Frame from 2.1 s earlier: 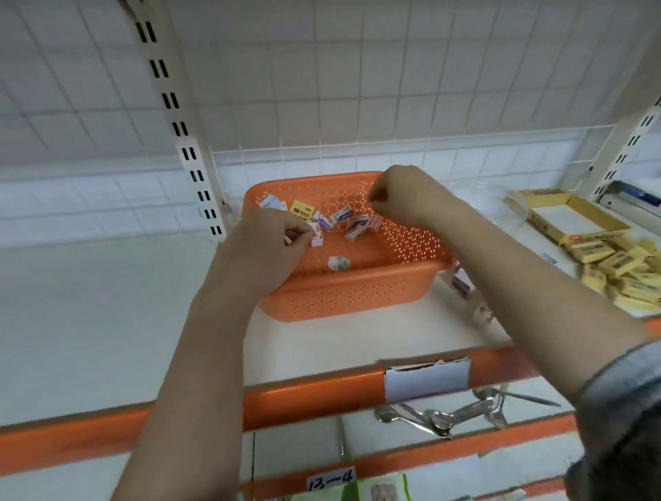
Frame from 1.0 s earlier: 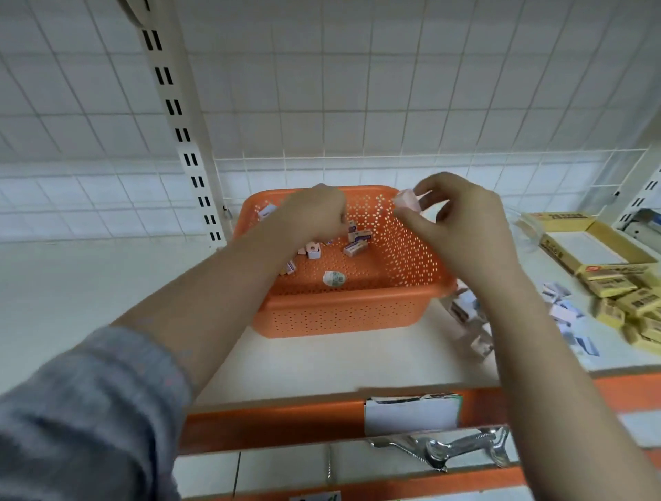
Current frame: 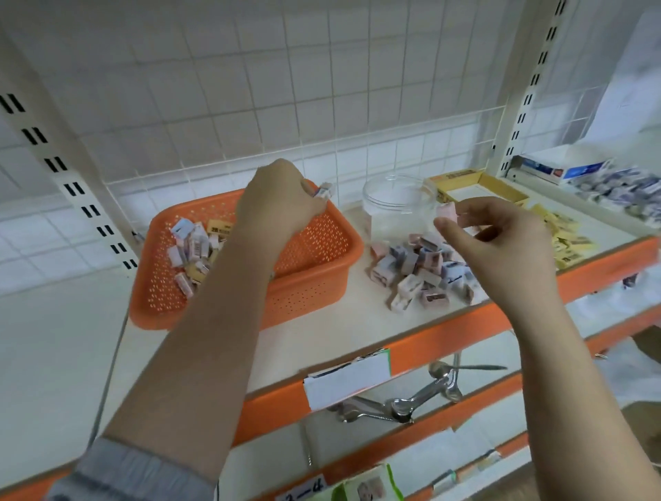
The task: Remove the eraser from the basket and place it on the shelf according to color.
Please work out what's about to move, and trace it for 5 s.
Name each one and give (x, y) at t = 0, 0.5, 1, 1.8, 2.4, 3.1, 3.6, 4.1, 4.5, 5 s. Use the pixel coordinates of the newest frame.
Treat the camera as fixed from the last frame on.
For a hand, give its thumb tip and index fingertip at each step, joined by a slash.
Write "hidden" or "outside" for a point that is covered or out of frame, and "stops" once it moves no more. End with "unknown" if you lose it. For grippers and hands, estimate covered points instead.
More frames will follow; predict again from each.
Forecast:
pink eraser: (446, 214) (472, 237) (465, 238) hidden hidden hidden hidden hidden hidden hidden
white eraser with blue stripe: (324, 191) (422, 248) (432, 228) (656, 161) hidden hidden hidden hidden hidden hidden
white eraser with blue stripe: (271, 227) (271, 227) (271, 227) (271, 227) (271, 227) (271, 227) (271, 227) (263, 236) (263, 206) (368, 194)
left hand: (326, 195)/(316, 198) (435, 245)/(418, 246) (441, 227)/(425, 223) outside/(655, 162) (611, 142)/(615, 148) (230, 223)/(244, 223) (191, 245)/(200, 245) (191, 245)/(205, 249) (205, 230)/(214, 238) (289, 230)/(287, 226)
right hand: (438, 216)/(448, 210) (475, 221)/(477, 217) (498, 217)/(492, 222) outside outside (300, 193)/(301, 199) (262, 224)/(264, 216) (262, 225)/(262, 224) (261, 205)/(271, 199) (369, 200)/(369, 201)

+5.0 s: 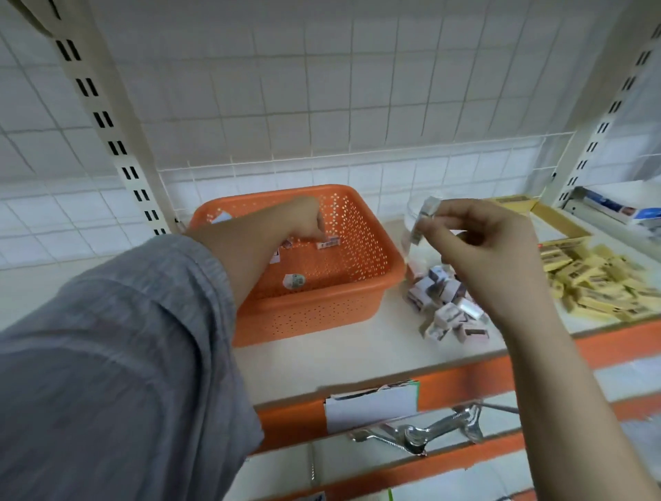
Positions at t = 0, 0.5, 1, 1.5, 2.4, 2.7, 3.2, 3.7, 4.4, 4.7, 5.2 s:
white eraser with blue stripe: (424, 216) (439, 239) (524, 255) outside outside outside hidden hidden hidden hidden hidden
white eraser with blue stripe: (328, 243) (326, 232) (385, 224) outside outside outside hidden hidden hidden hidden hidden
left hand: (326, 238)/(323, 233) (325, 238)/(317, 231) (382, 232)/(383, 230) outside outside outside outside outside (303, 246)/(311, 243) (243, 258)/(251, 251) (211, 265)/(222, 255)
right hand: (422, 222)/(423, 224) (438, 245)/(438, 238) (518, 259)/(517, 249) outside outside outside outside outside (426, 243)/(418, 250) (315, 219)/(313, 223) (271, 237)/(280, 228)

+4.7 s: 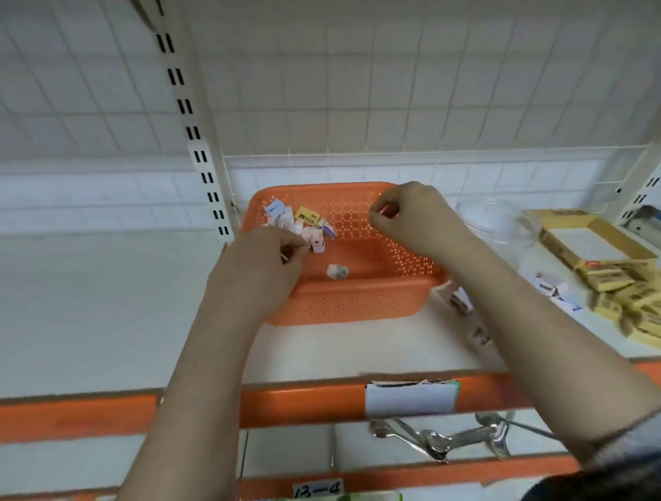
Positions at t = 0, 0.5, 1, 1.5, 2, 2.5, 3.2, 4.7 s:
white eraser with blue stripe: (327, 228) (327, 228) (386, 193) (434, 231) (614, 248) outside outside hidden
pink eraser: (317, 238) (317, 238) (317, 238) (334, 218) (455, 237) (500, 271) hidden hidden
left hand: (303, 242)/(308, 237) (274, 245)/(283, 238) (322, 231)/(325, 220) (338, 227)/(332, 210) (476, 246)/(462, 242) (520, 280)/(502, 260) outside (546, 228)/(554, 243)
right hand: (370, 213)/(367, 217) (319, 228)/(328, 220) (381, 201)/(383, 206) (426, 234)/(431, 240) (603, 260)/(608, 263) outside outside outside/(654, 229)

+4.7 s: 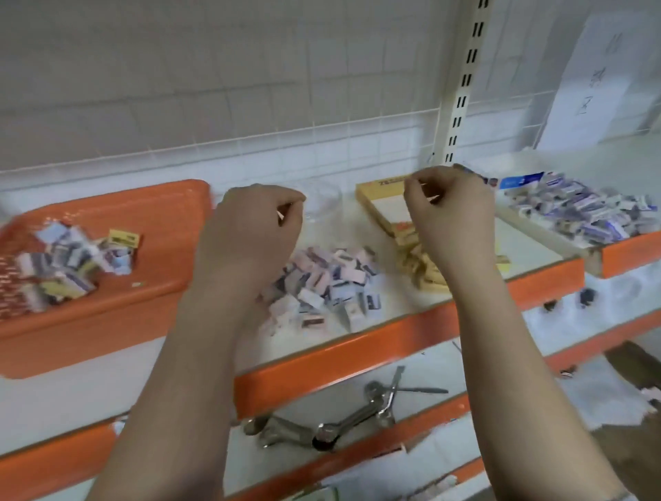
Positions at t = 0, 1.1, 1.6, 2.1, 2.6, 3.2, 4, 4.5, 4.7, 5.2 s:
light blue eraser: (122, 264) (135, 267) (89, 209) (139, 245) (203, 234) (324, 227) hidden hidden hidden hidden
pink eraser: (111, 261) (111, 261) (111, 261) (113, 260) (134, 221) (268, 277) hidden hidden hidden hidden
left hand: (294, 200)/(309, 214) outside (84, 249)/(98, 239) (108, 259)/(111, 245) (139, 226)/(130, 210) (272, 280)/(257, 265) (162, 224)/(182, 227) outside outside outside
right hand: (413, 177)/(402, 183) (119, 265)/(131, 252) (96, 200)/(103, 207) (146, 235)/(157, 227) (216, 224)/(222, 214) (316, 229)/(325, 218) (305, 214)/(297, 220) (88, 220)/(95, 225) (114, 229)/(123, 231) (119, 240)/(128, 231)

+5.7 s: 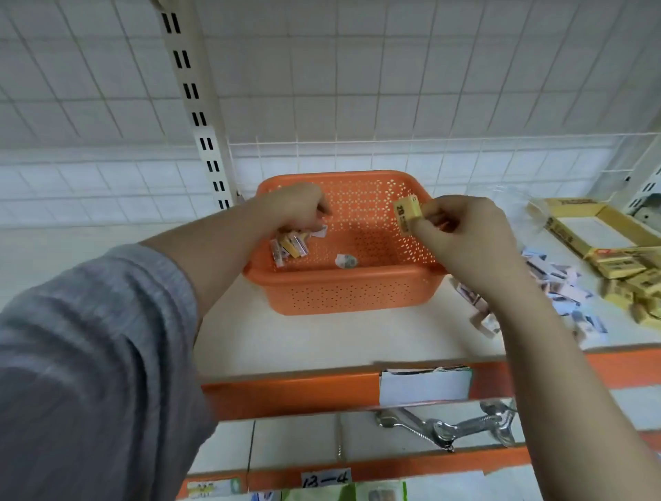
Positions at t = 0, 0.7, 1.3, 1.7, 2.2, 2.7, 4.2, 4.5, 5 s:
yellow 2B eraser: (408, 213) (460, 225) (659, 227) outside outside outside hidden hidden hidden
light blue eraser: (323, 219) (344, 219) (488, 208) (552, 307) hidden hidden hidden hidden hidden
small white eraser: (319, 231) (319, 231) (319, 231) (319, 231) (319, 231) (319, 231) (335, 200) (418, 183) (460, 204)
white eraser with blue stripe: (299, 244) (299, 244) (299, 244) (299, 244) (299, 244) (299, 244) (299, 244) (302, 247) (326, 222)
left hand: (320, 224)/(329, 212) (346, 225)/(341, 214) (514, 211)/(495, 203) (578, 316)/(556, 301) (607, 271)/(604, 263) (577, 256)/(576, 247) (281, 204)/(288, 198) (304, 249)/(314, 235) (326, 229)/(325, 215)
right hand: (410, 217)/(412, 227) (468, 233)/(455, 233) outside/(652, 241) outside outside outside (329, 201)/(348, 201) (409, 183)/(415, 182) (443, 201)/(452, 196)

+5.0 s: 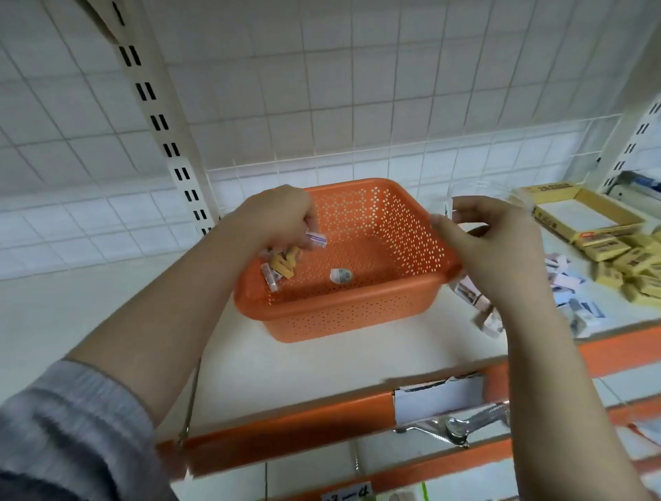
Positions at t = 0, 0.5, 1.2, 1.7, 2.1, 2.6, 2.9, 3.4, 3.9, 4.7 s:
small white eraser: (449, 210) (639, 222) (638, 269) hidden hidden hidden hidden hidden hidden hidden
white eraser with blue stripe: (316, 240) (486, 235) (581, 253) outside outside hidden hidden hidden hidden hidden
yellow 2B eraser: (292, 253) (292, 253) (292, 253) (292, 253) (292, 253) (292, 253) (292, 253) (293, 252) (293, 251) (404, 192)
left hand: (317, 246)/(314, 232) (492, 246)/(483, 224) (588, 258)/(572, 237) outside outside outside (540, 194)/(541, 196) (304, 231)/(314, 234) (271, 239)/(273, 240) (280, 253)/(285, 251)
right hand: (433, 209)/(440, 203) (629, 227)/(630, 211) (638, 266)/(631, 260) outside outside outside outside (388, 200)/(385, 208) (306, 249)/(295, 244) (405, 189)/(415, 196)

